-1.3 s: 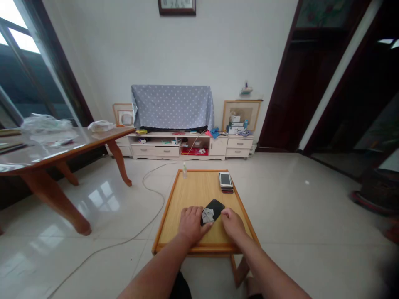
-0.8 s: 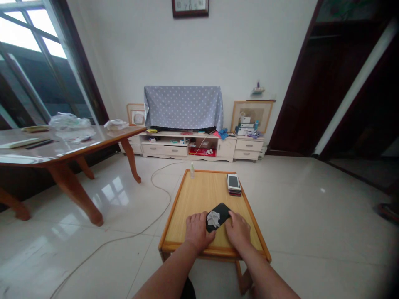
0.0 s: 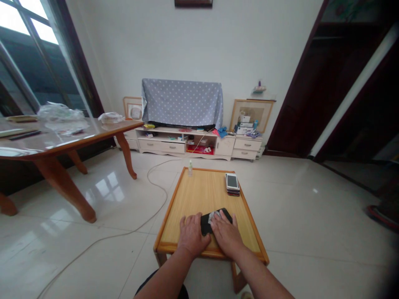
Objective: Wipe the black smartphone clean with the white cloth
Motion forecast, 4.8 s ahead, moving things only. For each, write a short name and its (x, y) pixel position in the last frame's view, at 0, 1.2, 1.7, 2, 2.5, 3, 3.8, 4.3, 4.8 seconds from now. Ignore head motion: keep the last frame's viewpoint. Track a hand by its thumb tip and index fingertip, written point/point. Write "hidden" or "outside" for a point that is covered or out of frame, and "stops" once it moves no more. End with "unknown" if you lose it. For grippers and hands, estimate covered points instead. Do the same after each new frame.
white cloth: (214, 217) (212, 211) (218, 212) (215, 215) (209, 214) (210, 215) (212, 220) (229, 208) (232, 211)
right hand: (214, 223)/(211, 218) (210, 220)/(207, 214) (214, 220)/(213, 213) (212, 224)/(210, 216) (206, 224)/(204, 216) (205, 224)/(202, 220) (207, 226)/(203, 228) (222, 213)/(222, 208) (225, 218)/(226, 212)

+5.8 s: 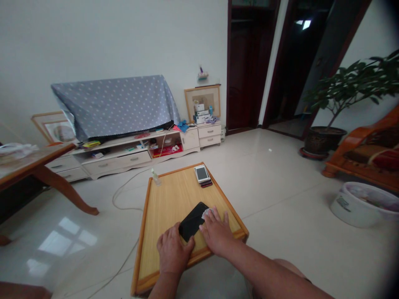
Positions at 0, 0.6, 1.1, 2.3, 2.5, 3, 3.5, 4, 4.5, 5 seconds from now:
white cloth: (208, 214) (195, 228) (193, 224) (185, 220) (200, 204) (196, 208) (199, 212) (198, 224) (190, 231) (184, 228)
right hand: (201, 225)/(204, 216) (192, 239)/(189, 228) (191, 233)/(187, 229) (184, 226)/(181, 220) (193, 213)/(193, 207) (191, 219)/(190, 212) (195, 224)/(194, 215) (196, 235)/(193, 228) (190, 237)/(187, 234) (184, 234)/(180, 230)

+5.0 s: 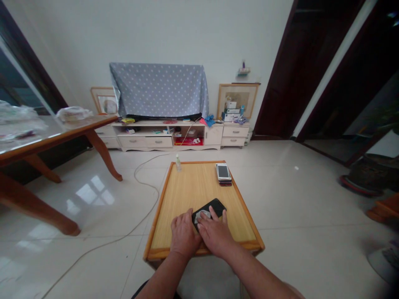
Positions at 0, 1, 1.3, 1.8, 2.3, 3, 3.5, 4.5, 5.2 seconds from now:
white cloth: (202, 217) (204, 213) (220, 206) (212, 217) (216, 209) (214, 213) (212, 216) (201, 218) (211, 203)
right hand: (202, 223)/(197, 218) (202, 222)/(200, 214) (216, 215)/(215, 208) (215, 222)/(209, 220) (220, 208)/(218, 210) (217, 216)/(216, 220) (216, 221)/(211, 218) (201, 225)/(198, 217) (209, 210)/(207, 203)

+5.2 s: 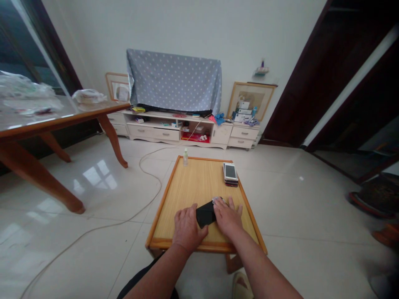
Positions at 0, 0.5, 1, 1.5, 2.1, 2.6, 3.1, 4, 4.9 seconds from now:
black smartphone: (211, 213) (211, 212) (212, 211) (215, 211) (216, 210) (218, 208) (223, 214) (220, 216) (216, 217)
white cloth: (217, 201) (222, 200) (227, 206) (228, 206) (229, 205) (232, 203) (233, 201) (210, 218) (231, 203)
left hand: (205, 226)/(197, 206) (205, 226)/(198, 207) (205, 226)/(200, 208) (207, 225)/(202, 209) (207, 225)/(203, 208) (211, 225)/(207, 208) (212, 223)/(215, 214) (207, 227)/(207, 228) (206, 227)/(206, 227)
right hand: (215, 207)/(213, 200) (219, 205)/(218, 198) (227, 213)/(225, 205) (230, 207)/(229, 204) (230, 207)/(230, 206) (233, 205)/(232, 206) (236, 194)/(232, 198) (213, 216)/(210, 218) (233, 200)/(231, 202)

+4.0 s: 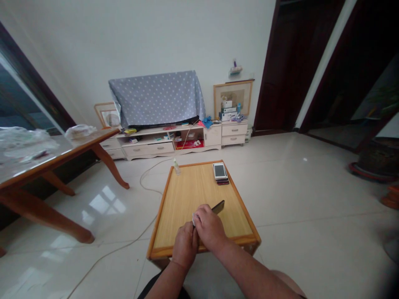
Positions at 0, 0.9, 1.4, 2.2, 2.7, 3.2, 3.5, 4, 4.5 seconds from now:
white cloth: (195, 219) (215, 201) (200, 213) (218, 199) (205, 207) (193, 220) (219, 199) (213, 203) (206, 210)
right hand: (197, 217)/(196, 219) (217, 199)/(215, 201) (201, 210)/(200, 214) (219, 195)/(218, 198) (207, 204)/(206, 207) (194, 215)/(193, 220) (221, 194)/(219, 197) (214, 200)/(213, 202) (206, 205)/(205, 209)

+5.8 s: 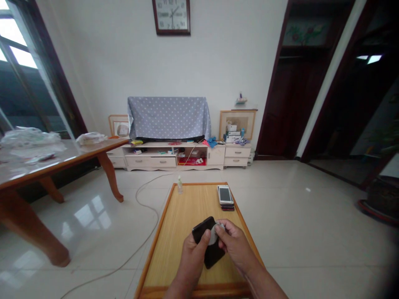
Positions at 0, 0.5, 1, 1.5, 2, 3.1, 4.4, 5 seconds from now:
black smartphone: (208, 242) (199, 227) (196, 230) (193, 230) (191, 234) stops
white cloth: (216, 233) (207, 214) (203, 214) (198, 219) (188, 230) (188, 231) (197, 222) (195, 225)
left hand: (211, 233)/(216, 236) (203, 230)/(203, 226) (200, 230)/(201, 223) (196, 231)/(198, 227) (191, 232)/(195, 236) (193, 233)/(196, 237) stops
right hand: (218, 227)/(213, 228) (209, 210)/(205, 210) (204, 214)/(202, 209) (200, 222)/(197, 212) (195, 230)/(189, 220) (194, 232)/(188, 221) (200, 226)/(196, 216) (198, 229)/(193, 218)

